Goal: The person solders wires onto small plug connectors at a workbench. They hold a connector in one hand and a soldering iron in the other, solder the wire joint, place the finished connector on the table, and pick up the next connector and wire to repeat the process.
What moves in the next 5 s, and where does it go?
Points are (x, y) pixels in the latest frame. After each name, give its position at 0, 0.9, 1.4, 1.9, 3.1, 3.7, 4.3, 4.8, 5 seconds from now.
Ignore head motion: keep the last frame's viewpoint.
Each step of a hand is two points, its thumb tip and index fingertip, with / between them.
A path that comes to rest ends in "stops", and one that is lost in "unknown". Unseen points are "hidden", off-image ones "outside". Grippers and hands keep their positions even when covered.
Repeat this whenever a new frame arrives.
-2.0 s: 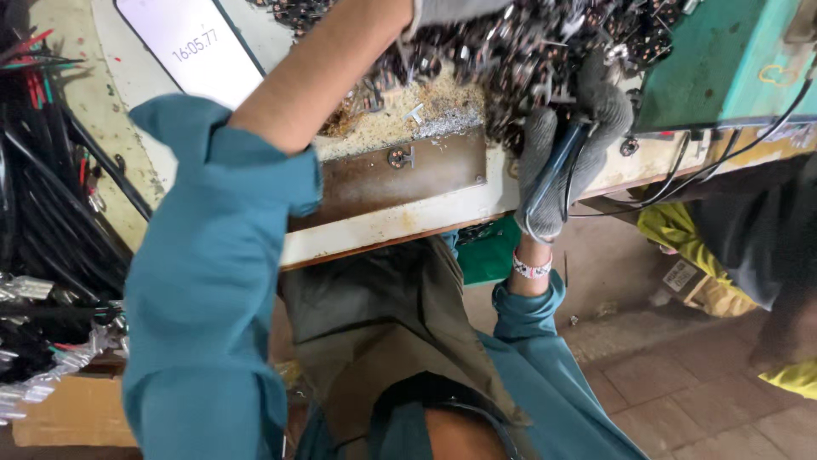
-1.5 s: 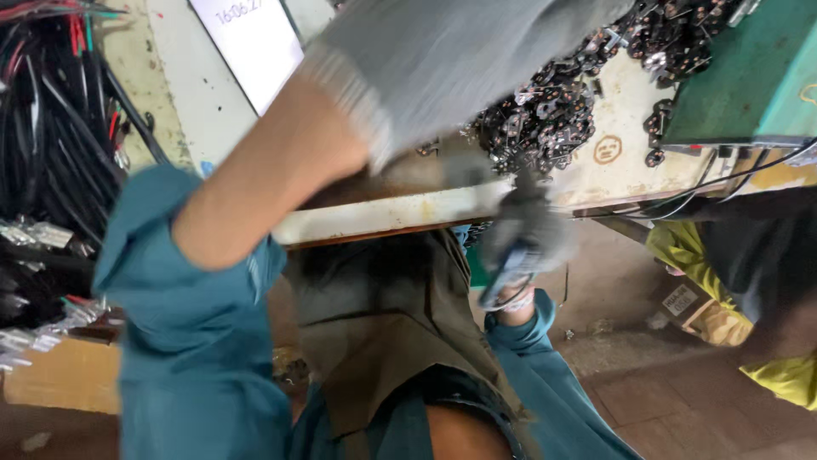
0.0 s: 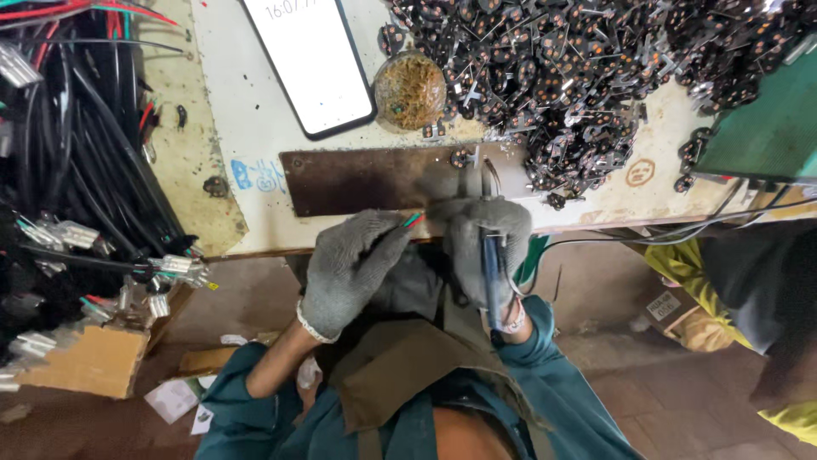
blue soldering iron: (492, 256) (498, 257) (504, 255) (488, 237) (497, 267) (479, 269) (484, 265) (473, 271) (475, 266)
black cable with colored wires: (389, 233) (396, 247) (397, 246) (321, 178) (322, 235) stops
small round black connector: (461, 157) (461, 157) (461, 157) (447, 168) (424, 180) stops
left hand: (403, 242)/(403, 227) (416, 246)/(414, 236) (424, 248)/(419, 240) (410, 130)/(393, 130) (416, 201)/(412, 187) (421, 204)/(414, 187) (423, 199)/(416, 180) (423, 206)/(413, 186) (423, 201)/(415, 180)
right hand: (446, 219)/(436, 219) (431, 237)/(439, 229) (440, 233)/(451, 226) (448, 185)/(476, 190) (460, 248)/(469, 224) (451, 233)/(454, 225) (457, 234)/(456, 222) (443, 238)/(448, 238) (440, 236)/(452, 227)

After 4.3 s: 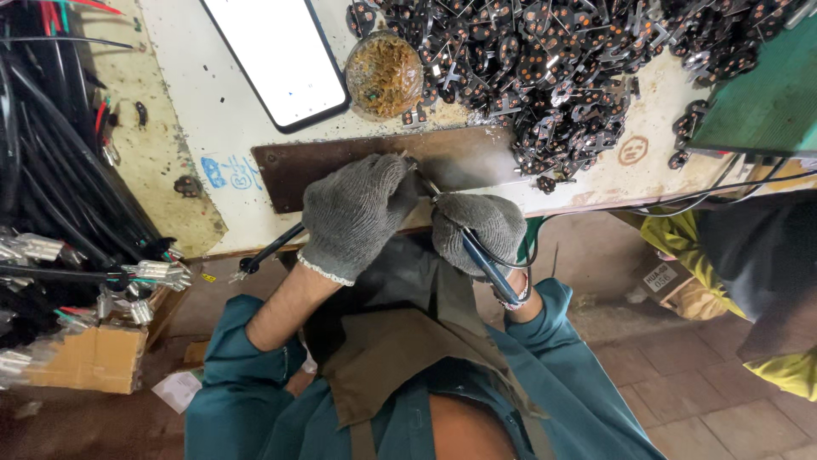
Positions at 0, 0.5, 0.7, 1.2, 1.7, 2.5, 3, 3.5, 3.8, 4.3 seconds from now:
blue soldering iron: (475, 249) (464, 257) (465, 252) (466, 254) (467, 254) (499, 253) (488, 240) (485, 237) (454, 272) (435, 256)
black cable with colored wires: (309, 225) (308, 226) (307, 224) (307, 227) (308, 224) (308, 222) (299, 230) (304, 232) (306, 238) (322, 243)
small round black connector: (408, 162) (408, 164) (407, 161) (406, 167) (407, 165) (407, 167) (397, 180) stops
left hand: (409, 185)/(401, 166) (409, 193)/(399, 172) (409, 187)/(400, 166) (410, 196)/(398, 175) (407, 189)/(398, 175) (410, 182)/(397, 173) (392, 193)/(380, 197) (402, 203)/(389, 193) (403, 196)/(385, 194) (402, 190)/(386, 189)
right hand: (447, 219)/(445, 206) (432, 224)/(436, 225) (429, 223)/(440, 213) (431, 228)/(442, 216) (430, 228)/(441, 215) (463, 219)/(472, 207) (457, 222)/(470, 225) (435, 200)/(448, 200) (419, 231)/(427, 227) (411, 234)/(422, 227)

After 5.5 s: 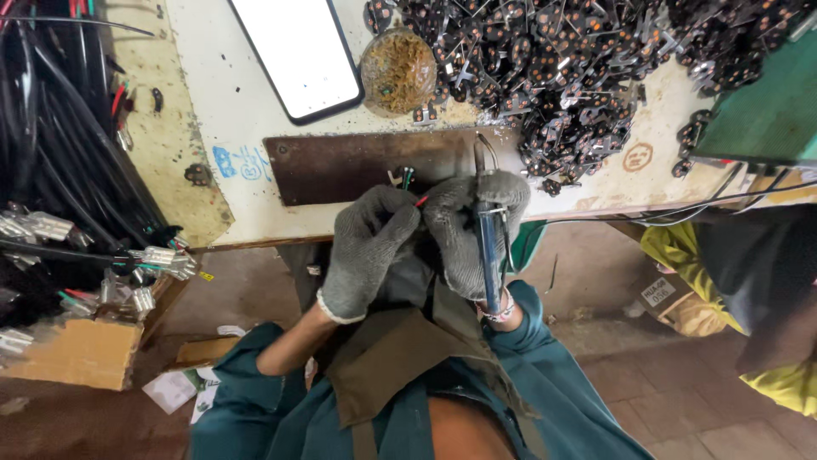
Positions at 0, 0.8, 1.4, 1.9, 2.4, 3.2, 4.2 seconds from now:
blue soldering iron: (489, 236) (489, 240) (465, 240) (466, 239) (461, 238) (470, 233) (479, 266)
black cable with colored wires: (373, 224) (330, 199) (323, 224) (338, 229) (341, 227) (326, 222) (328, 226)
small round black connector: (403, 175) (344, 113) (419, 183) (427, 179) stops
left hand: (413, 213)/(414, 208) (394, 160)/(381, 156) (408, 201)/(403, 190) (411, 198)/(412, 185) (411, 189)/(405, 179) (419, 188)/(411, 176) (425, 189)/(418, 181)
right hand: (433, 213)/(456, 196) (451, 192)/(462, 205) (431, 204)/(447, 195) (430, 213)/(453, 199) (428, 218)/(445, 202) (423, 203)/(454, 184) (446, 237)/(446, 221)

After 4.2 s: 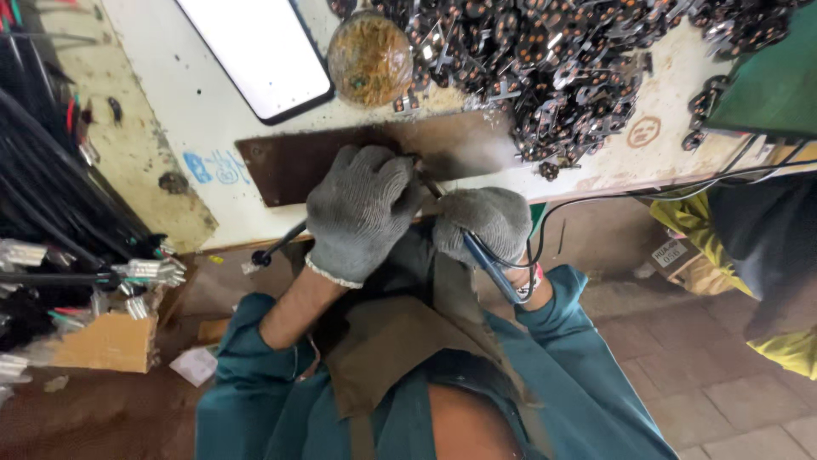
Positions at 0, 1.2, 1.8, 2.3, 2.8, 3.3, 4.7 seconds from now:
blue soldering iron: (477, 249) (468, 248) (494, 225) (511, 159) (483, 150) (525, 218) (448, 225)
black cable with colored wires: (314, 222) (314, 219) (286, 219) (285, 216) (287, 217) (286, 217) (301, 225)
small round black connector: (414, 161) (415, 161) (373, 162) (380, 158) (381, 156) (382, 156) hidden
small round black connector: hidden hidden hidden hidden hidden (441, 132) (422, 142)
left hand: (414, 176)/(406, 169) (413, 182)/(402, 167) (377, 169)/(371, 166) (376, 170)/(367, 168) (376, 167)/(366, 166) (378, 170)/(368, 165) (390, 201)/(384, 179)
right hand: (443, 220)/(442, 205) (438, 224)/(437, 214) (446, 197)/(463, 184) (482, 66)/(503, 43) (457, 57)/(495, 55) (477, 147)/(490, 164) (433, 185)/(444, 172)

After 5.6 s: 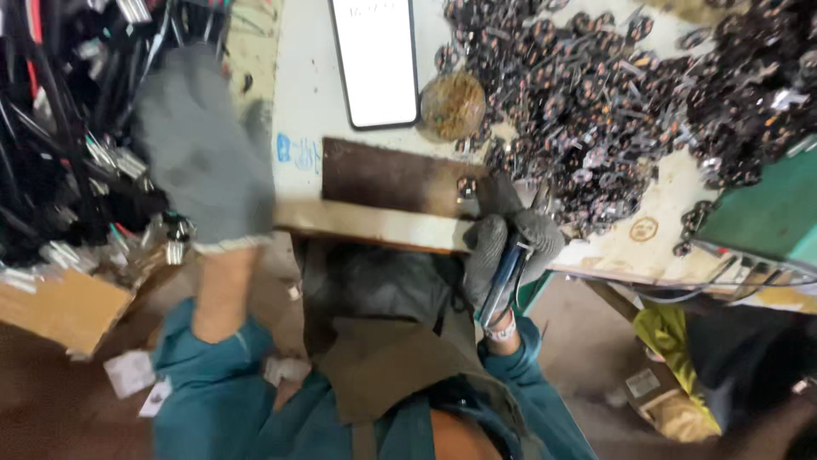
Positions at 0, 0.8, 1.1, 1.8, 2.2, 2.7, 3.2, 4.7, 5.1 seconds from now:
blue soldering iron: (509, 266) (501, 262) (509, 281) (493, 284) (488, 294) (504, 278) (480, 269) (479, 294) (480, 290)
black cable with colored wires: hidden (185, 81) (204, 121) (390, 237) (384, 236) (386, 249) (368, 205) (355, 230) (354, 228)
small round black connector: (467, 188) (467, 188) (467, 188) (467, 188) (467, 188) (467, 188) (464, 192) (446, 195) (446, 192)
left hand: (267, 86)/(233, 44) (220, 128)/(189, 85) (279, 159)/(277, 128) (416, 238)/(416, 229) (416, 234)/(413, 222) (421, 251)/(424, 236) (428, 174)/(421, 164) (436, 216)/(435, 200) (439, 207)/(437, 197)
right hand: (491, 224)/(514, 223) (488, 220)/(508, 219) (471, 241)/(480, 236) (479, 241)/(476, 230) (439, 249)/(448, 235) (443, 253)/(468, 232) (453, 211)/(488, 217) (457, 251)/(459, 248) (454, 253)/(461, 244)

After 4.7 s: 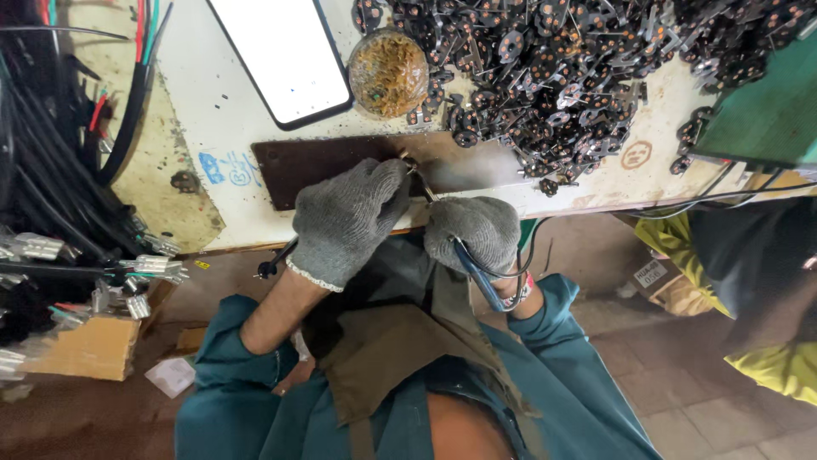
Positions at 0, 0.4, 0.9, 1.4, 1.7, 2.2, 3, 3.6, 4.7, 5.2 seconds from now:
blue soldering iron: (467, 258) (468, 253) (465, 254) (471, 247) (520, 294) (491, 275) (456, 249) (469, 247) (475, 241) (456, 238)
black cable with colored wires: (319, 226) (317, 224) (316, 225) (318, 223) (293, 232) (304, 231) (354, 226) (340, 221) (325, 232) (338, 221)
small round black connector: (408, 164) (407, 160) (407, 161) (407, 161) (374, 177) (395, 179) (389, 167) (404, 164) (355, 139) (409, 180)
left hand: (403, 188)/(398, 171) (404, 178)/(399, 167) (407, 182)/(400, 168) (406, 182)/(400, 169) (373, 183)/(372, 172) (391, 190)/(380, 191) (386, 208)/(371, 184) (389, 207)/(386, 195) (373, 192)/(363, 184) (387, 202)/(391, 185)
right hand: (436, 217)/(436, 215) (433, 219)/(438, 210) (427, 219)/(432, 217) (444, 209)/(441, 201) (479, 243)/(469, 231) (455, 232)/(457, 208) (402, 211)/(410, 203) (414, 209)/(427, 192) (429, 193)/(430, 178) (416, 191)/(431, 183)

